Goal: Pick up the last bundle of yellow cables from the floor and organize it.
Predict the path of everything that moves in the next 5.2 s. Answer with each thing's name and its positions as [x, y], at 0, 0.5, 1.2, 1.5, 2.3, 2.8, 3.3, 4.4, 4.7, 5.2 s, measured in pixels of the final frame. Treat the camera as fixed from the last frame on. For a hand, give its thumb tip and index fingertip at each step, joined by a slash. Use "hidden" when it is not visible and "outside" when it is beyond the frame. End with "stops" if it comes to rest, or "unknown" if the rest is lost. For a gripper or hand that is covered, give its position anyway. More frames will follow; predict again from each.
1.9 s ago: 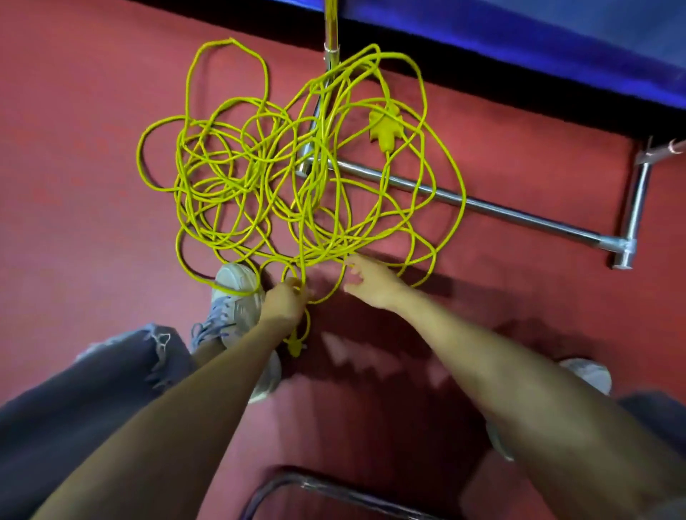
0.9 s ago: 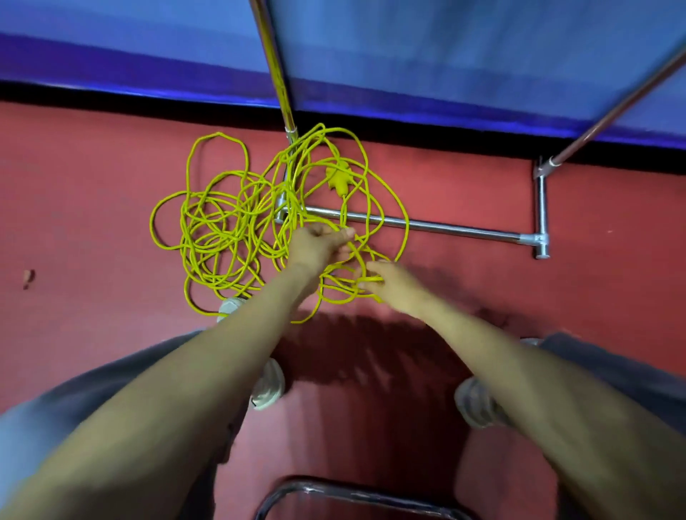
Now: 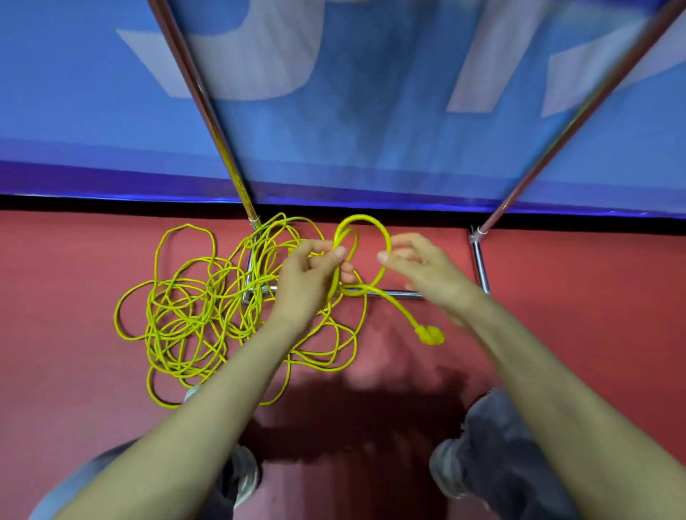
yellow extension cord: [241, 302] [236, 301] [229, 301] [229, 303] [230, 304] [242, 305] [247, 301] [236, 302] [237, 302] [228, 304]
left hand: [342, 249]/[338, 248] [331, 249]/[333, 246] [322, 251]/[325, 257] [356, 247]/[353, 245] [321, 239]/[316, 230] [338, 270]/[349, 263] [340, 280]/[338, 257] [368, 250]/[379, 234] [356, 247]/[350, 228] [310, 211]/[303, 210]
right hand: [377, 257]/[382, 246] [402, 253]/[406, 250] [393, 247]/[372, 220] [383, 252]/[370, 236] [409, 261]/[406, 221] [406, 220]/[399, 210] [447, 210]/[443, 197] [381, 239]/[377, 238] [380, 229]/[370, 227] [421, 230]/[431, 229]

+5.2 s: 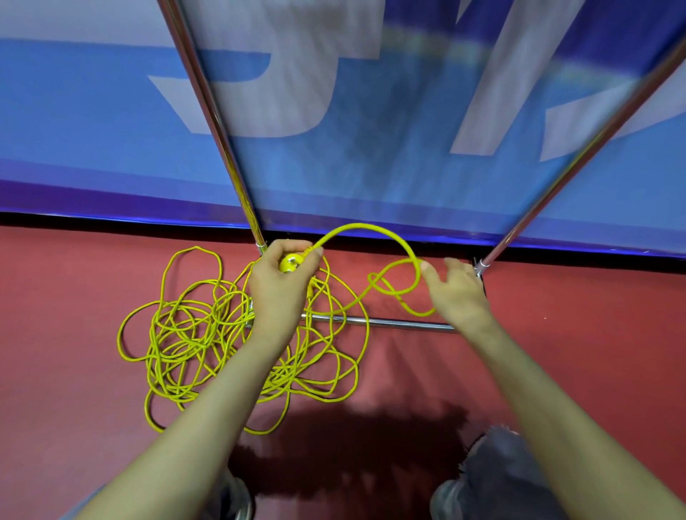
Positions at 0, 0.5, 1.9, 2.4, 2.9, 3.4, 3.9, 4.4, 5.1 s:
yellow extension cord: [234, 335] [217, 343] outside [220, 366] [181, 466] outside outside outside hidden
left hand: [318, 247]/[311, 246] [307, 256]/[299, 253] unknown
right hand: [424, 266]/[434, 265] [405, 299]/[409, 308] [427, 111]/[443, 89] outside unknown

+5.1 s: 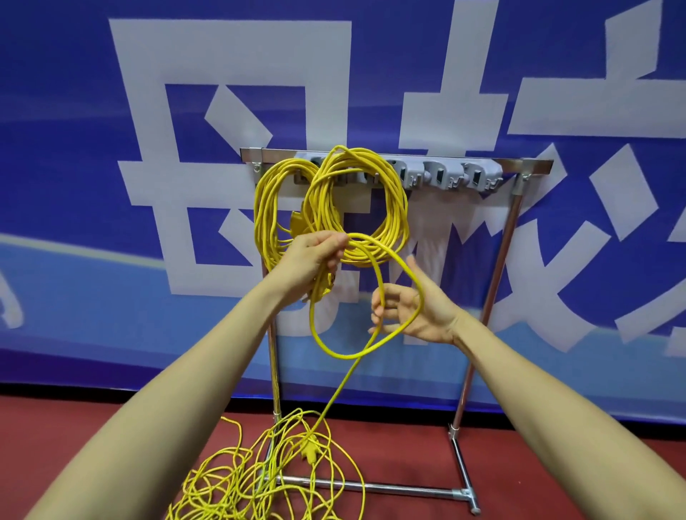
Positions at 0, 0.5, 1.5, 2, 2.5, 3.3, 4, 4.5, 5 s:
yellow extension cord: [295, 445] [282, 450] [285, 456] [290, 452] [294, 452] [276, 461] [315, 449] [305, 474] [294, 467]
left hand: [346, 236]/[351, 250] [318, 247]/[324, 264] [340, 281]/[342, 281] [351, 280]/[359, 296] [358, 278]/[351, 293] [308, 291]/[309, 297] [345, 352]/[343, 355] [364, 342]/[373, 337] [350, 284]/[353, 280]
right hand: [397, 260]/[373, 306] [377, 299]/[377, 316] [363, 297]/[361, 294] [369, 285]/[366, 289] [365, 305]/[377, 304] [382, 401]/[386, 404] [433, 321]/[432, 326] [379, 342]/[375, 347] [361, 322]/[369, 319]

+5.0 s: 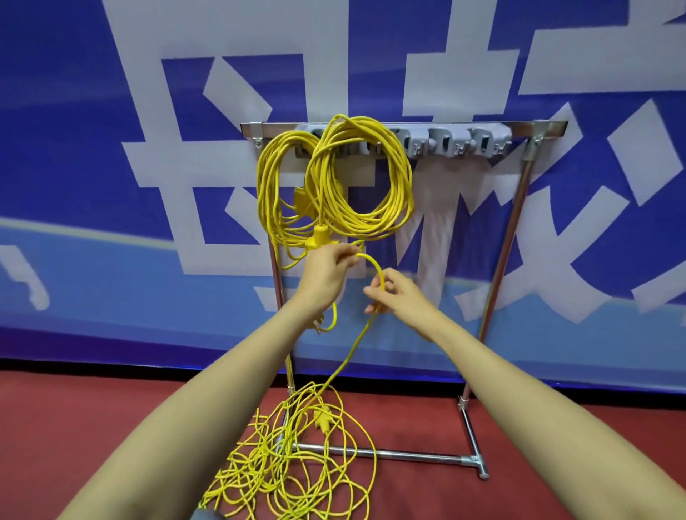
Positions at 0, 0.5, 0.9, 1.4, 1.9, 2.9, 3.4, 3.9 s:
yellow extension cord: [302, 429] [298, 417] [303, 417] [300, 426] [299, 425] [293, 421] [296, 422] [304, 411]
left hand: [353, 255]/[356, 251] [334, 236]/[337, 235] [346, 273]/[344, 287] [353, 272]/[364, 275] [347, 264]/[359, 244] [344, 228]/[355, 220] [312, 261]/[320, 257] [333, 212]/[344, 213]
right hand: [365, 292]/[373, 289] [384, 300]/[383, 299] [398, 257]/[392, 255] [356, 285]/[352, 276] [361, 291]/[363, 282] [357, 287]/[364, 284] [420, 249]/[419, 257] [393, 314]/[391, 315]

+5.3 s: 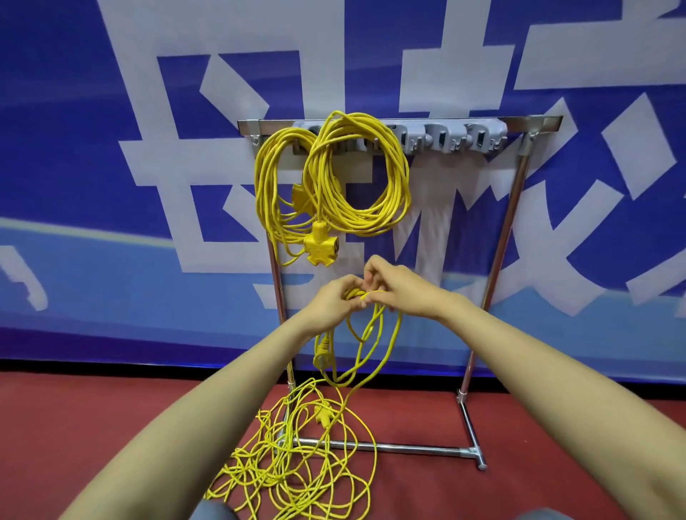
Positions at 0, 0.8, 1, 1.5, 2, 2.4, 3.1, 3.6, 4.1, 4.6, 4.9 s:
yellow extension cord: [311, 418] [299, 412] [298, 413] [305, 411] [303, 413] [302, 411] [303, 406] [297, 407] stops
left hand: [365, 304]/[365, 293] [338, 228]/[335, 217] [324, 218]/[320, 207] [350, 287]/[348, 273] [363, 285]/[364, 274] [351, 256]/[358, 247] [320, 228]/[324, 224] [310, 246]/[310, 249] [321, 281]/[324, 275] [314, 268]/[336, 266] [350, 269]/[355, 255]
right hand: [363, 297]/[366, 281] [353, 296]/[345, 300] [356, 320]/[352, 318] [402, 237]/[396, 234] [349, 263]/[343, 256] [367, 266]/[371, 241] [380, 276]/[383, 281] [406, 276]/[400, 285] [410, 250]/[403, 257] [371, 294]/[381, 305] [352, 271]/[356, 286]

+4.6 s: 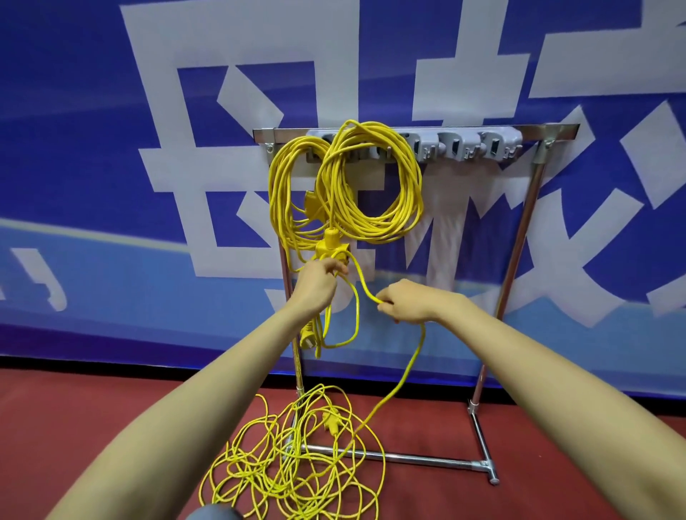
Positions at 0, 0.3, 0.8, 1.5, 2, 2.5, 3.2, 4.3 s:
left hand: [326, 275]/[348, 273] [362, 276]/[367, 263] [351, 221]/[353, 218] [334, 279]/[331, 263] [320, 268]/[322, 268] [348, 288]/[348, 288] [346, 281]/[346, 281] [340, 267]/[342, 267]
right hand: [383, 301]/[393, 313] [365, 279]/[368, 294] [366, 298]/[366, 306] [450, 296]/[445, 296] [397, 336]/[379, 341] [353, 299]/[367, 286] [357, 286]/[351, 277] [356, 267]/[355, 269]

